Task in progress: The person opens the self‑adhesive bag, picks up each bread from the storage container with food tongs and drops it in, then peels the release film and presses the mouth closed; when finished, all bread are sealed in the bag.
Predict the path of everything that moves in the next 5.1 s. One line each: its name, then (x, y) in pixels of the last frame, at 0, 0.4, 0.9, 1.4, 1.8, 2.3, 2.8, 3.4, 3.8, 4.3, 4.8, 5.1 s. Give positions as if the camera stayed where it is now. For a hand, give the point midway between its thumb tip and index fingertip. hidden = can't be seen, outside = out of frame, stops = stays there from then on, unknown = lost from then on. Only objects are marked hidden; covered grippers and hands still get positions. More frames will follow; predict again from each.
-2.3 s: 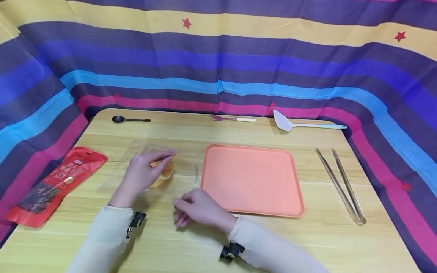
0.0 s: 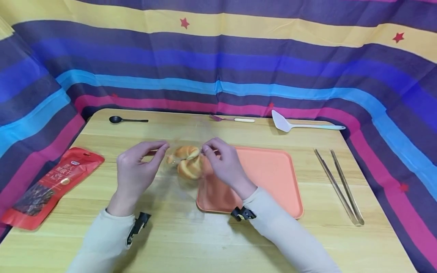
clear plastic bag with bread: (188, 163) (207, 165) (228, 161) (235, 163) (235, 162) (236, 163) (235, 161) (242, 161) (237, 164) (240, 164) (240, 163) (236, 163)
thin translucent release film strip: hidden hidden (233, 119) (241, 121) (239, 120) (244, 119) (249, 119) (249, 119) (249, 119) (245, 126) (249, 118) (246, 117)
left hand: (163, 146) (183, 149) (203, 163) (197, 158) (208, 160) (193, 152) (197, 149) (198, 149) (202, 147) (206, 143) stops
right hand: (201, 149) (222, 138) (247, 142) (260, 145) (261, 147) (279, 140) (273, 147) (281, 146) (273, 147) (280, 146) (289, 132) (253, 145)

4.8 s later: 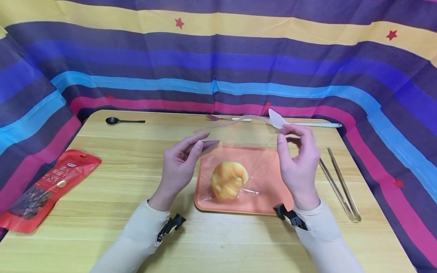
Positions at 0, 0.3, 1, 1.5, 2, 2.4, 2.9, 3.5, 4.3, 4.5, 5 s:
clear plastic bag with bread: (236, 162) (232, 162) (227, 169) (226, 169) (227, 168) (225, 168) (225, 167) (224, 167) (228, 162) stops
thin translucent release film strip: (244, 118) (241, 116) (243, 114) (245, 114) (247, 114) (247, 112) (247, 112) (243, 112) (245, 120) (254, 117) (281, 108)
left hand: (203, 140) (205, 142) (203, 143) (205, 143) (206, 145) (208, 147) (208, 147) (209, 147) (196, 146) (195, 145) (190, 142)
right hand: (284, 131) (248, 144) (200, 137) (203, 138) (205, 138) (208, 138) (206, 144) (216, 137) (266, 106) (279, 100) (315, 92)

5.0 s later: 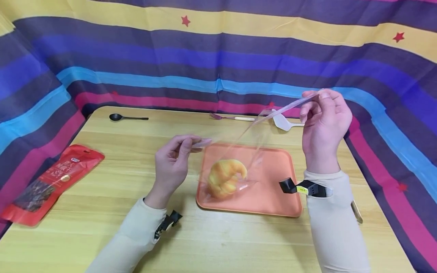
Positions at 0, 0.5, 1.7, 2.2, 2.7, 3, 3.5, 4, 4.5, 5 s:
thin translucent release film strip: (287, 108) (302, 107) (314, 135) (335, 168) (318, 170) (309, 169) (309, 175) (309, 175) hidden hidden
right hand: (321, 92) (348, 90) (349, 115) (340, 147) (313, 143) (301, 144) (307, 134) (275, 121) (262, 130) (273, 139)

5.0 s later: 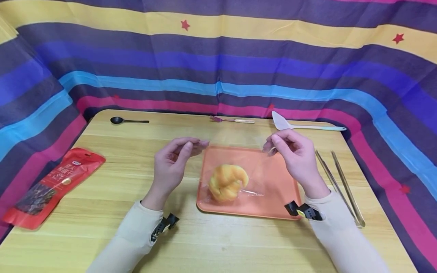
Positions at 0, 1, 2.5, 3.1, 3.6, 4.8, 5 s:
clear plastic bag with bread: (235, 164) (236, 167) (238, 171) stops
right hand: (272, 141) (280, 139) (282, 144) (281, 146) (278, 144) (229, 145) (240, 146)

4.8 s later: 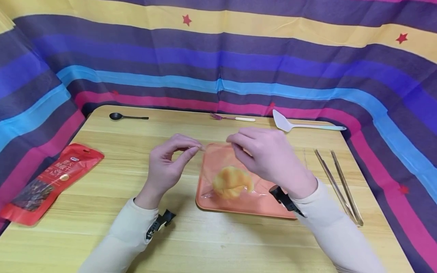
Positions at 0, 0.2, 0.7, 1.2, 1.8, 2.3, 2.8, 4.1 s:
clear plastic bag with bread: (237, 171) (237, 172) (236, 171) (236, 169) (238, 168) (238, 168) (231, 167) (165, 173)
left hand: (197, 148) (197, 148) (192, 147) (192, 147) (192, 143) (193, 144) (185, 144) (143, 132)
right hand: (231, 144) (242, 144) (269, 144) (279, 145) (280, 138) (277, 142) (272, 146) (196, 141)

